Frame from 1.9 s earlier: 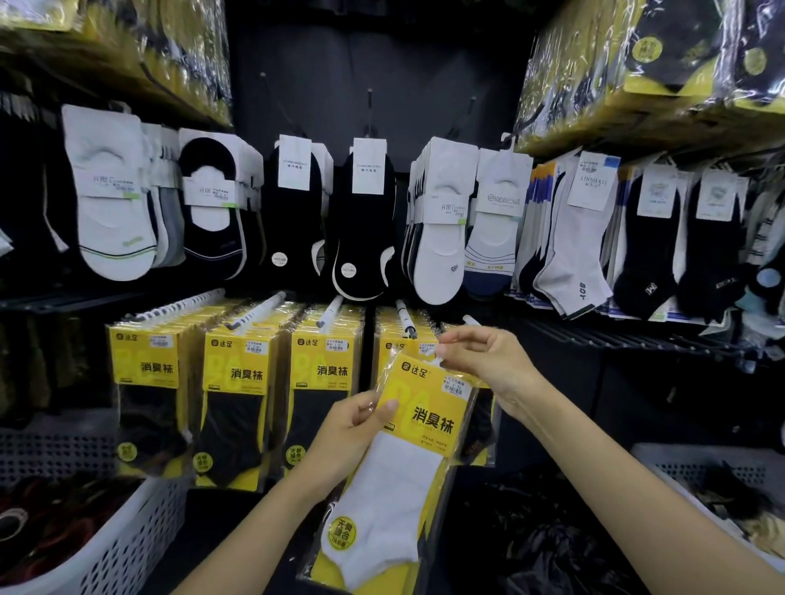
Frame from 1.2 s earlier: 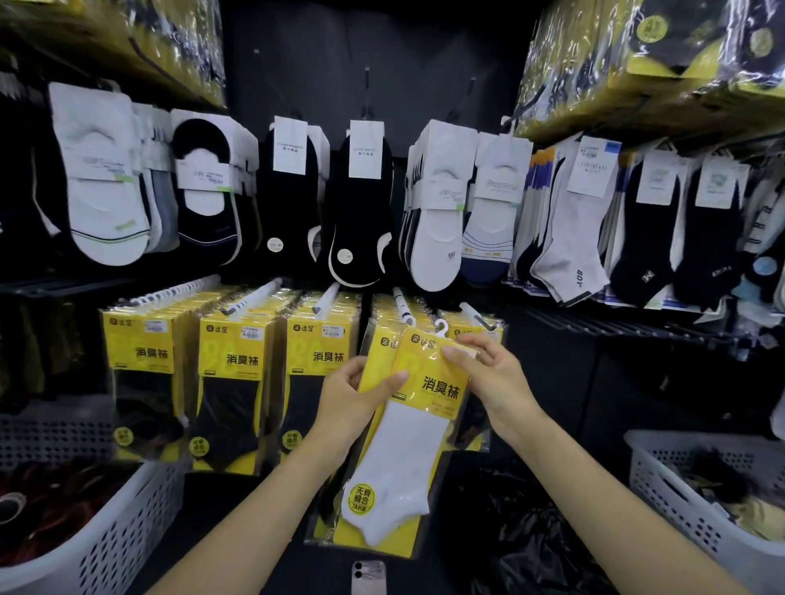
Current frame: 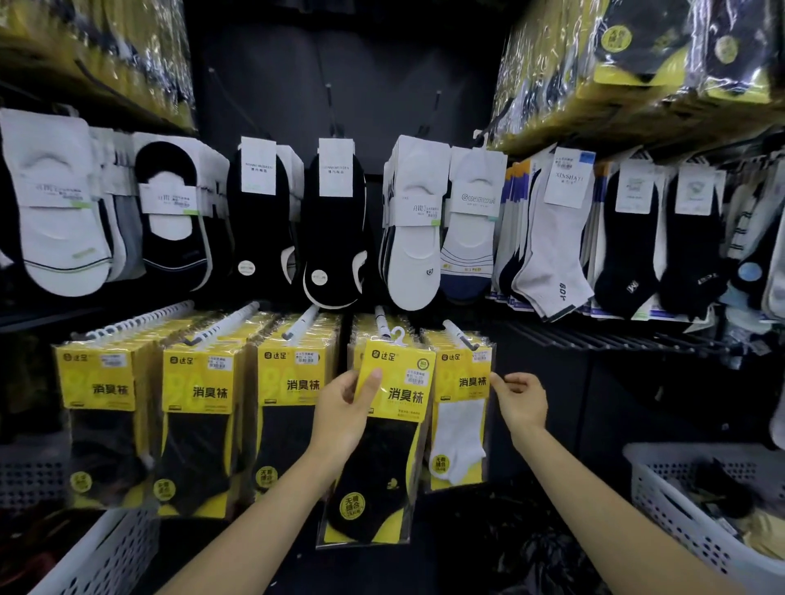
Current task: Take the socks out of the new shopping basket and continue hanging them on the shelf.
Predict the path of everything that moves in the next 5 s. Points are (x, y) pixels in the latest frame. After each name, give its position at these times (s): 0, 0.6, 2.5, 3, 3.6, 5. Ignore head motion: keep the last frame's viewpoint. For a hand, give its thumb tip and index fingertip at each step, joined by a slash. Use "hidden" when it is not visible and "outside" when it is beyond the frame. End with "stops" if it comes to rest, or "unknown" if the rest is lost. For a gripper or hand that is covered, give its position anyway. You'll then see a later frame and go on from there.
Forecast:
white socks in yellow pack: (460, 417) (443, 374) hidden hidden hidden hidden
black socks with yellow logo in yellow pack: (380, 444) (481, 455) (464, 394) stops
left hand: (380, 369)/(388, 374) (455, 389)/(452, 384) outside outside (260, 572)/(276, 555) (379, 493)/(372, 479)
right hand: (490, 372)/(502, 378) (503, 385)/(500, 382) outside outside outside/(349, 587) (456, 442)/(451, 436)

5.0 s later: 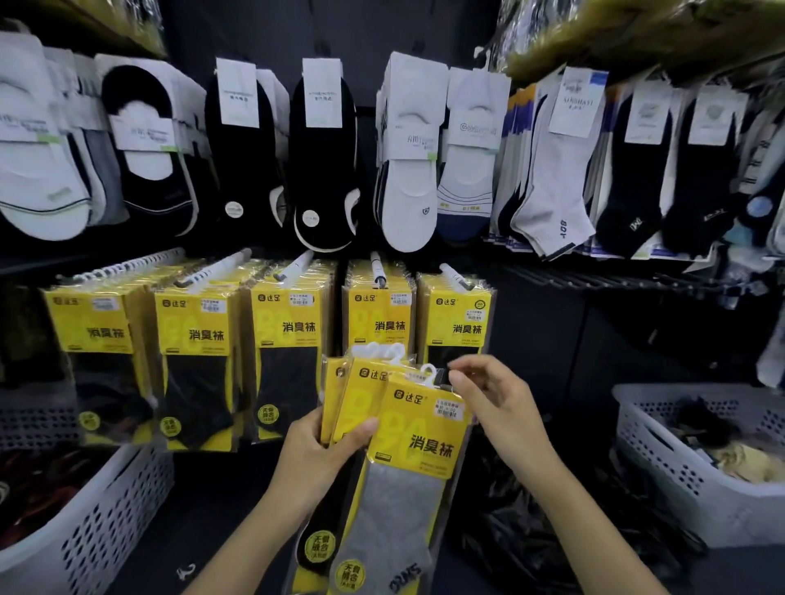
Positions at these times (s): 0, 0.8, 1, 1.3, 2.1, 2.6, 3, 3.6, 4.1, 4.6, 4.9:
gray lettered socks in yellow pack: (402, 493) (336, 511) (347, 479) (438, 419) (448, 342) (438, 281) (438, 281) hidden hidden hidden hidden
black socks with red lettering in yellow pack: (343, 472) (291, 486) (292, 464) (341, 404) (328, 366) (337, 388) (450, 393) (445, 347) (429, 327) (431, 285) (431, 285)
white socks with orange emblem in yellow pack: hidden hidden hidden hidden hidden hidden (351, 395) (351, 379) (352, 378) (384, 405) (466, 418)
black socks with red lettering in yellow pack: hidden hidden hidden hidden (314, 344) (338, 345) (322, 325) (322, 314) (326, 313) (355, 320) (360, 392)
left hand: (375, 422)/(368, 410) (356, 422)/(352, 410) (358, 406)/(350, 393) (367, 371)/(362, 363) (349, 350)/(344, 347) (381, 361)/(367, 354) (343, 330)/(349, 351) (346, 317)/(355, 323) (349, 313)/(358, 314) (375, 324)/(383, 324) (344, 314)/(353, 322)
right hand: (449, 374)/(445, 369) (429, 366)/(425, 374) (439, 378)/(430, 380) (482, 358)/(470, 360) (478, 326)/(494, 326) (411, 358)/(417, 362) (483, 352)/(475, 349) (470, 314)/(481, 317) (467, 312)/(481, 321) (435, 324)/(423, 328) (497, 340)/(488, 342)

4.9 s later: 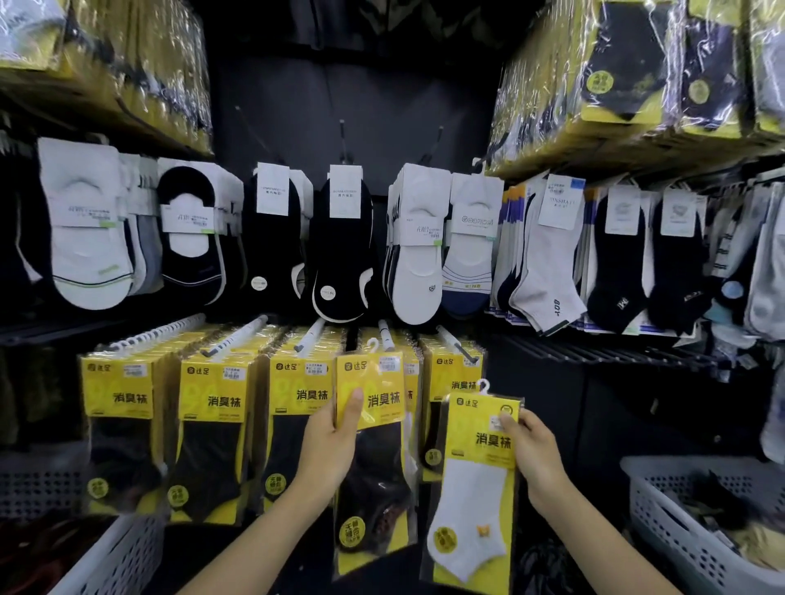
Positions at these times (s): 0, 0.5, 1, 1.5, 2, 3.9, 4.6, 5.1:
white socks with orange emblem in yellow pack: (475, 493) (488, 440) (469, 429) (447, 366) (447, 366) hidden hidden hidden
black socks with red lettering in yellow pack: (373, 464) (377, 455) (400, 463) (445, 477) (487, 451) hidden hidden (462, 401)
left hand: (359, 387)/(368, 394) (363, 376)/(375, 394) (392, 390)/(403, 401) (446, 406)/(456, 409) (460, 388)/(441, 376) outside outside outside
right hand: (502, 412)/(493, 413) (492, 373)/(487, 368) (490, 384)/(505, 390) (474, 399)/(463, 400) (491, 377)/(488, 379) outside outside outside

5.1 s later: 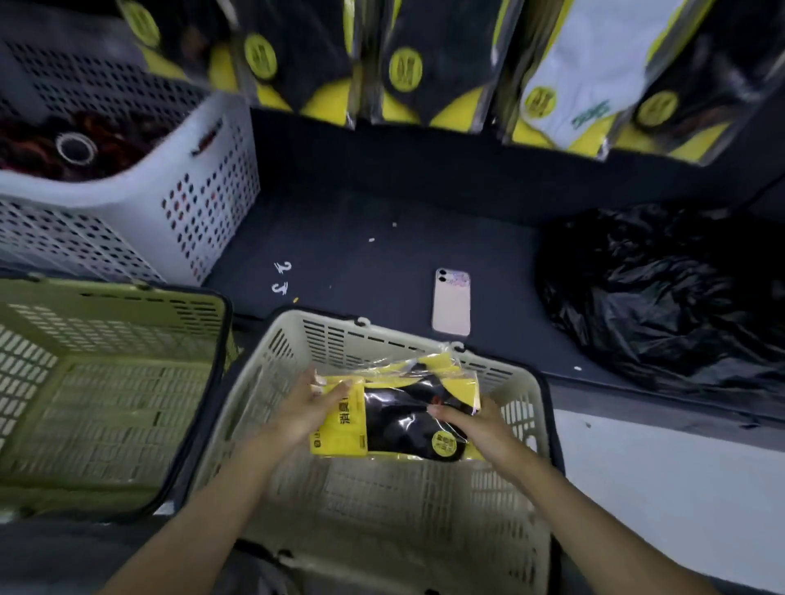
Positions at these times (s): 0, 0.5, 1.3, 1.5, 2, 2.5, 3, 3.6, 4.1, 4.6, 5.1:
black socks with red lettering in yellow pack: (395, 420) (521, 158) outside outside outside outside outside outside hidden hidden hidden
gray lettered socks in yellow pack: hidden hidden hidden hidden hidden hidden outside outside (731, 19) outside outside
black socks with red lettering in yellow pack: hidden hidden hidden hidden hidden hidden hidden hidden hidden (693, 1) outside
left hand: (351, 380)/(324, 366) (517, 109)/(481, 125) outside outside outside outside outside outside outside outside outside
right hand: (426, 410)/(433, 394) (602, 240)/(547, 219) outside outside outside outside outside outside outside outside outside

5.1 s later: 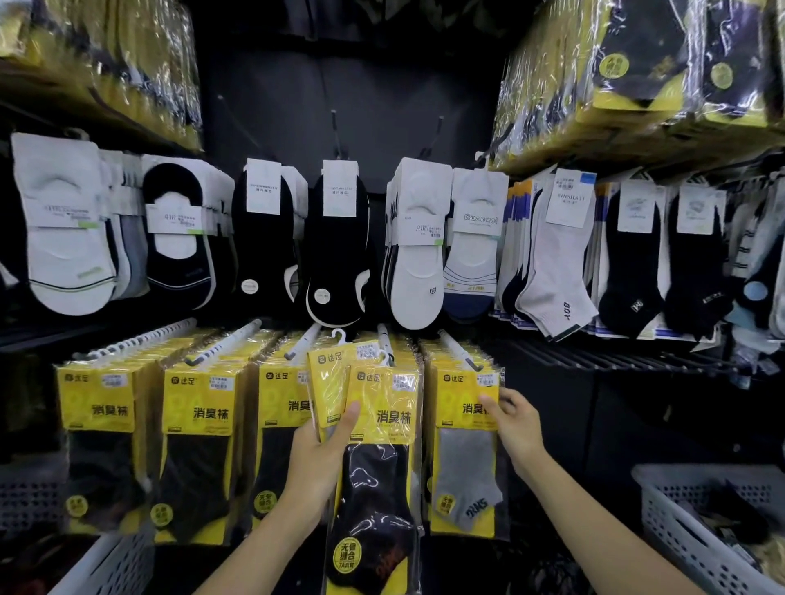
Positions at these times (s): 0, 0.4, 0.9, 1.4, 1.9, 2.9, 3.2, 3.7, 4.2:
gray lettered socks in yellow pack: (466, 451) (458, 422) (464, 383) (464, 383) hidden hidden hidden hidden hidden
black socks with red lettering in yellow pack: (377, 481) (377, 477) (422, 507) (491, 455) (463, 436) (443, 382) hidden hidden hidden
plain gray socks in yellow pack: (331, 393) (332, 388) (382, 409) (378, 451) (384, 446) (494, 463) (478, 460) (458, 442) (460, 447)
left hand: (357, 402)/(357, 404) (360, 400)/(359, 398) (393, 412)/(393, 411) (365, 392)/(371, 394) (376, 390)/(383, 387) (471, 408)/(451, 386) (462, 408)/(441, 386) (460, 374)/(422, 358) (456, 378)/(425, 359)
right hand: (482, 396)/(485, 393) (475, 391)/(495, 396) (457, 424)/(449, 420) (499, 389)/(497, 379) (482, 397)/(493, 400) (502, 389)/(495, 386) (485, 388)/(478, 384) (476, 368)/(479, 363) (482, 372)/(477, 362)

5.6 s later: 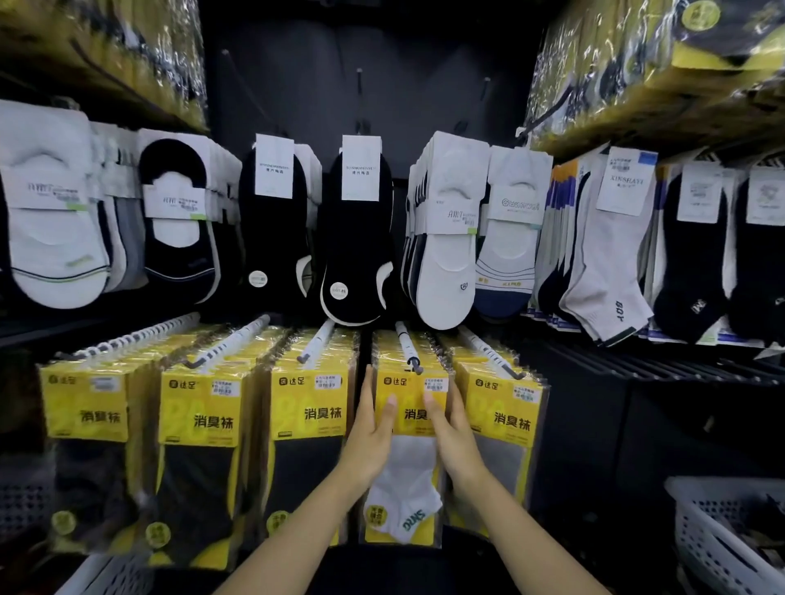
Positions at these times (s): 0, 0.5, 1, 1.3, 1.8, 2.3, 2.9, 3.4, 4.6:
left hand: (397, 393)/(374, 360) (393, 401)/(367, 377) (296, 398)/(277, 363) (294, 402)/(267, 372) (299, 404)/(272, 380) (277, 412)/(251, 366) (186, 411)/(169, 381) (197, 424)/(181, 394) (93, 397)/(81, 366)
right hand: (423, 392)/(438, 366) (424, 401)/(433, 386) (400, 411)/(403, 385) (335, 404)/(360, 385) (332, 407)/(349, 392) (323, 404)/(353, 372) (222, 399)/(267, 370) (226, 419)/(260, 391) (119, 397)/(167, 371)

